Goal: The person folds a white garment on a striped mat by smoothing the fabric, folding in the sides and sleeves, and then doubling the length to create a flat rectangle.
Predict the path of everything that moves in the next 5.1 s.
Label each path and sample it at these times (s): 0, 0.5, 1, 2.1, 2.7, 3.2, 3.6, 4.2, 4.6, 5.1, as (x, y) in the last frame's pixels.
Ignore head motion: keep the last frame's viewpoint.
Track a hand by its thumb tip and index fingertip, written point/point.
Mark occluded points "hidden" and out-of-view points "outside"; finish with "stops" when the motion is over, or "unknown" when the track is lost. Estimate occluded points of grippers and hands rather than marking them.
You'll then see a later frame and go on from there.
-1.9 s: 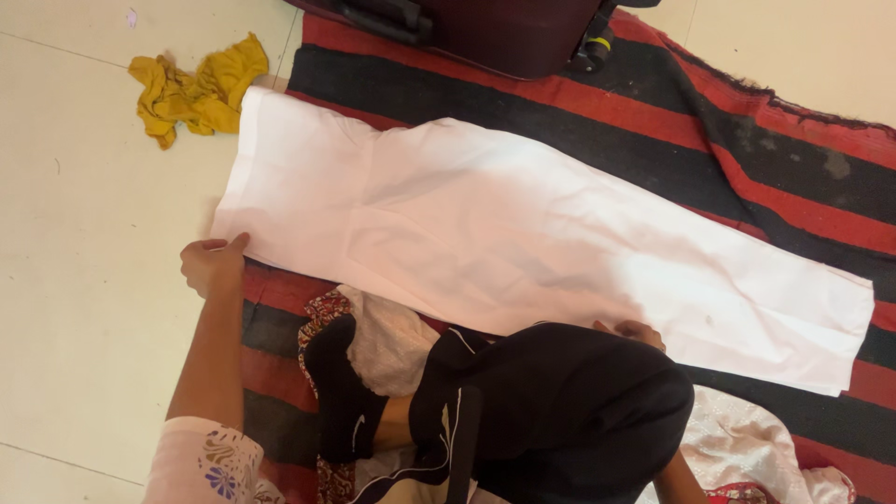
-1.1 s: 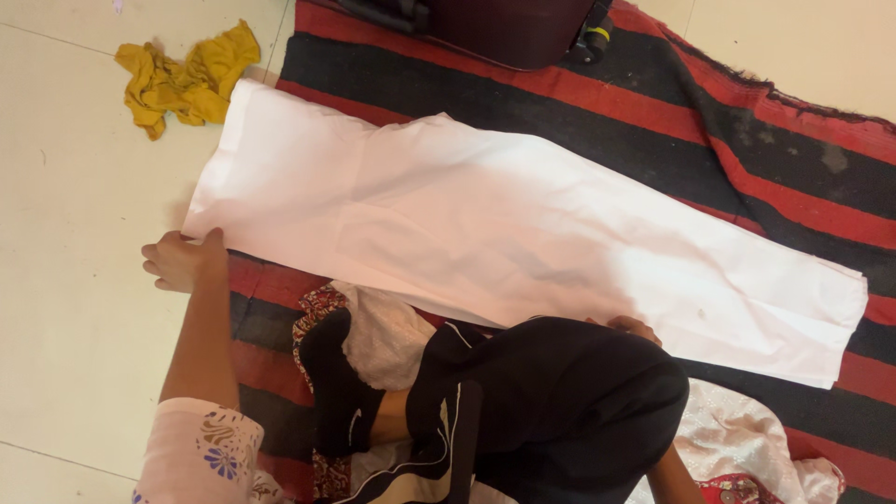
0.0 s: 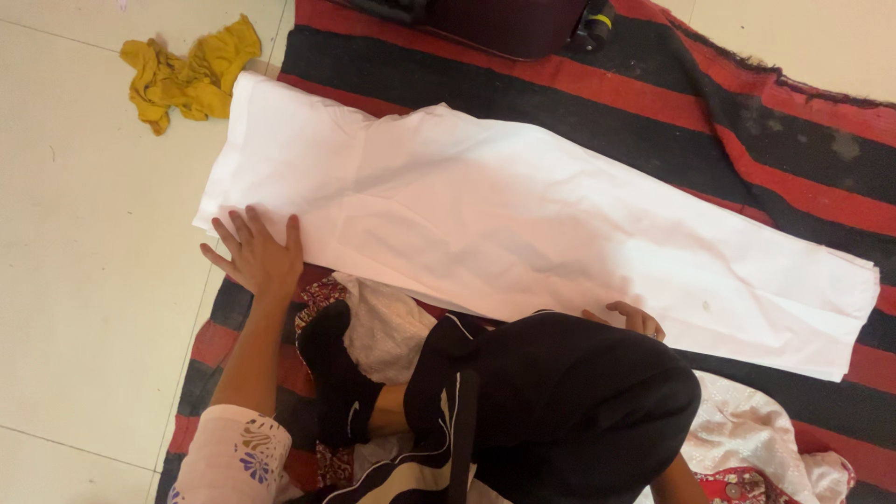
white garment: (508, 220) (514, 217) (500, 215) (493, 214) (486, 217) (485, 219) (486, 217) (488, 220) (490, 223) (484, 219)
left hand: (294, 219)/(245, 206) (400, 292)/(382, 275) (429, 277)/(431, 229) (422, 280)/(425, 231) stops
right hand: (582, 334)/(582, 308) (570, 322)/(569, 314) (668, 307)/(697, 291) (757, 297)/(799, 264) (696, 281)/(738, 235) (706, 283)/(711, 244) (725, 286)/(729, 240) (729, 284)/(738, 237) (714, 272)/(727, 238) (749, 277)/(768, 252)

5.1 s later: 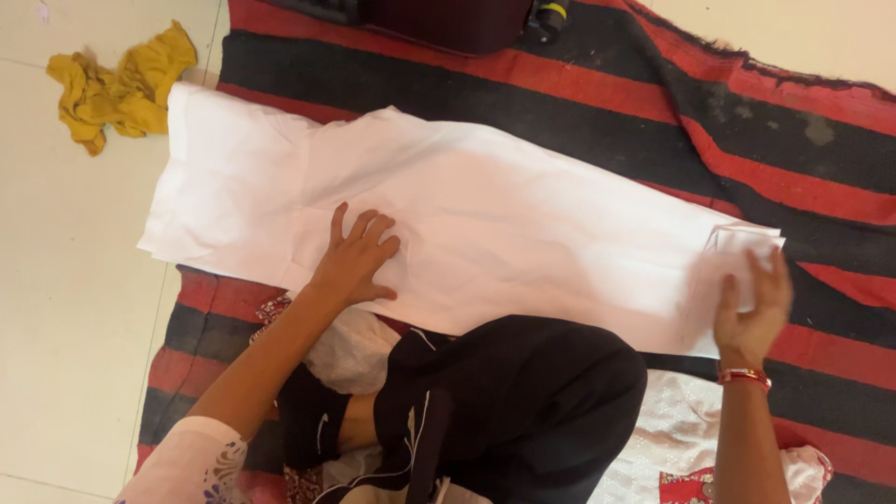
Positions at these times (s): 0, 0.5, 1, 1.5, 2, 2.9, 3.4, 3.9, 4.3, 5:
white garment: (459, 224) (457, 222) (441, 219) (441, 220) (436, 219) (391, 226) (402, 228) (401, 228) (388, 235) (417, 222)
left hand: (390, 298)/(392, 249) (391, 296)/(393, 248) (391, 297)/(392, 248) (392, 296)/(392, 248) (387, 295)/(392, 242) (485, 311)/(498, 270) (535, 402)/(539, 325) (535, 368)/(536, 323) (508, 324)/(525, 278) (500, 320)/(508, 278)
right hand: (730, 278)/(750, 252) (714, 297)/(752, 268) (634, 270)/(661, 245) (633, 260)/(660, 225) (650, 276)/(693, 273) (530, 276)/(571, 234) (553, 315)/(568, 233) (573, 286)/(625, 268) (534, 297)/(576, 256) (679, 303)/(725, 276)

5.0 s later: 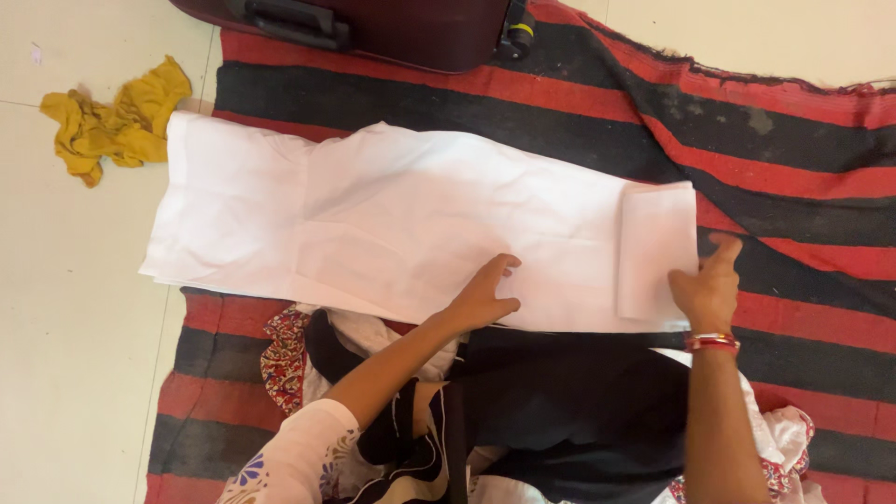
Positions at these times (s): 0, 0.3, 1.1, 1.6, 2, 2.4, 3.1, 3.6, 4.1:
white garment: (427, 227) (426, 223) (459, 226) (452, 229) (442, 220) (447, 223) (444, 224) (444, 221) (447, 214)
left hand: (516, 302)/(519, 264) (481, 260)/(478, 234) (393, 149)/(388, 119) (400, 192)/(408, 177) (435, 257)/(421, 174) (437, 256)/(406, 174) (468, 259)/(442, 200) (469, 258)/(441, 198) (473, 283)/(469, 228)
right hand: (676, 272)/(711, 243) (643, 264)/(682, 250) (698, 256)/(727, 252) (460, 179)/(451, 159) (430, 125)/(426, 121) (435, 112)/(433, 109) (471, 151)/(477, 154) (460, 137)/(463, 125) (440, 111)/(435, 103)

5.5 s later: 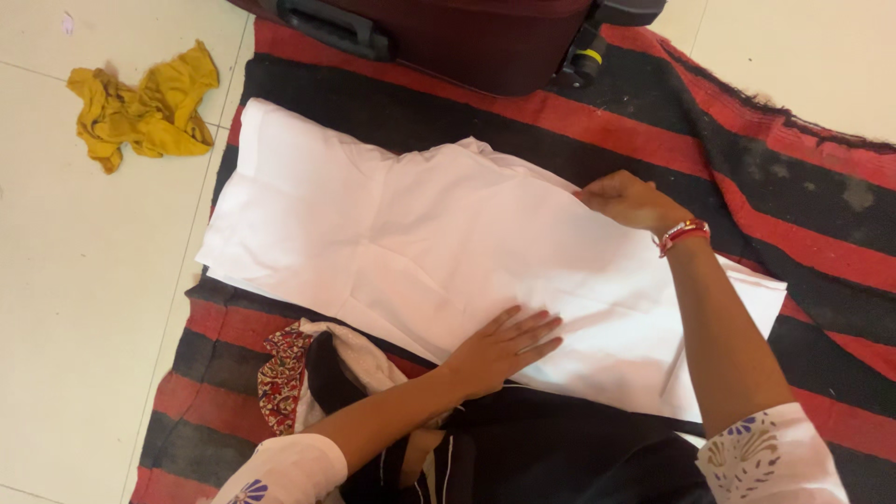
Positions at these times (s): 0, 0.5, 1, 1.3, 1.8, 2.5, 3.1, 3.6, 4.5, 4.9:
left hand: (507, 357)/(561, 336) (534, 397)/(557, 347) (535, 403)/(558, 348) (532, 407)/(556, 351) (475, 329)/(440, 262) (425, 285)/(380, 233) (387, 271)/(369, 221) (389, 276)/(376, 226) (414, 269)/(391, 216) (460, 303)/(471, 257)
right hand: (579, 191)/(578, 197) (568, 197)/(579, 196) (602, 209)/(605, 213) (602, 194)/(602, 197) (482, 150)/(492, 158) (424, 186)/(422, 162) (408, 290)/(404, 248) (422, 315)/(426, 270) (453, 315)/(463, 263) (485, 313)/(486, 267)

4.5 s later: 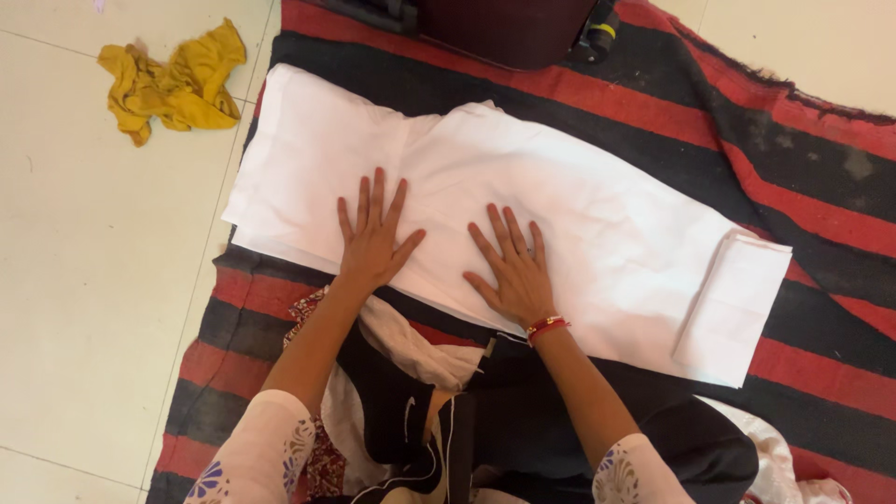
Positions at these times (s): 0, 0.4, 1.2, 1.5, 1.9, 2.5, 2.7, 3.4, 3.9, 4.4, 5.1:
left hand: (424, 231)/(401, 179) (470, 263)/(480, 217) (523, 255)/(533, 207) (534, 262)/(543, 212) (547, 283)/(561, 235) (561, 250)/(563, 198) (559, 250)/(562, 197) (550, 260)/(566, 220) (524, 249)/(527, 199) (557, 220)/(564, 166) (369, 209)/(331, 170)
right hand: (463, 274)/(472, 224) (494, 271)/(495, 226) (705, 293)/(781, 297) (674, 268)/(713, 239) (678, 263)/(721, 237) (603, 238)/(637, 200) (634, 228)/(680, 198) (567, 266)/(599, 232) (603, 270)/(652, 248) (562, 230)/(593, 193) (568, 227)/(601, 189)

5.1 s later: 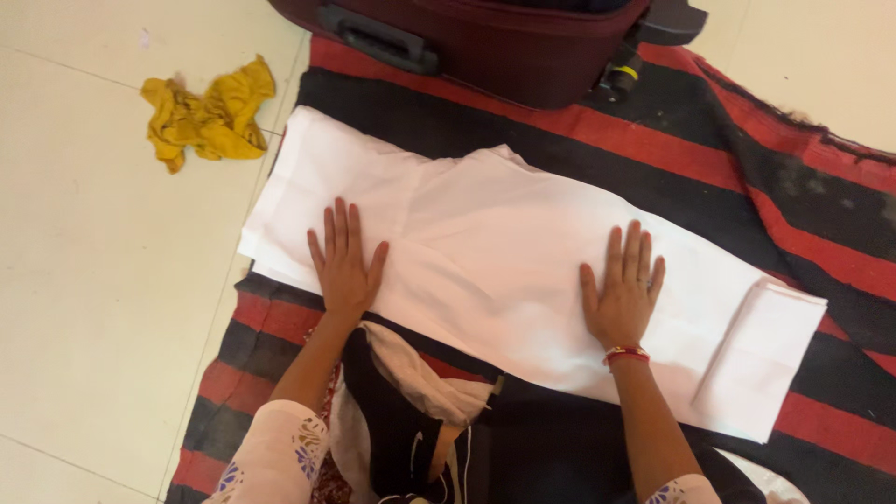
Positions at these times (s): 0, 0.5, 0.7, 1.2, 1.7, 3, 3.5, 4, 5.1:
white garment: (510, 270) (510, 270) (510, 270) (510, 270) (510, 270) (510, 270) (499, 269) (483, 262) (461, 259)
left hand: (384, 243)/(348, 205) (427, 203)/(394, 156) (392, 200)/(357, 158) (447, 236)/(415, 192) (511, 279)/(501, 226) (550, 403)/(582, 366) (555, 426)/(585, 389) (561, 428)/(569, 393) (573, 334)/(569, 304)
right hand: (585, 265)/(619, 226) (498, 254)/(524, 213) (498, 256)/(521, 215) (528, 265)/(562, 223) (742, 363)/(808, 367) (734, 359)/(773, 324) (714, 350)/(773, 326) (647, 351)/(681, 311) (598, 329)/(633, 304)

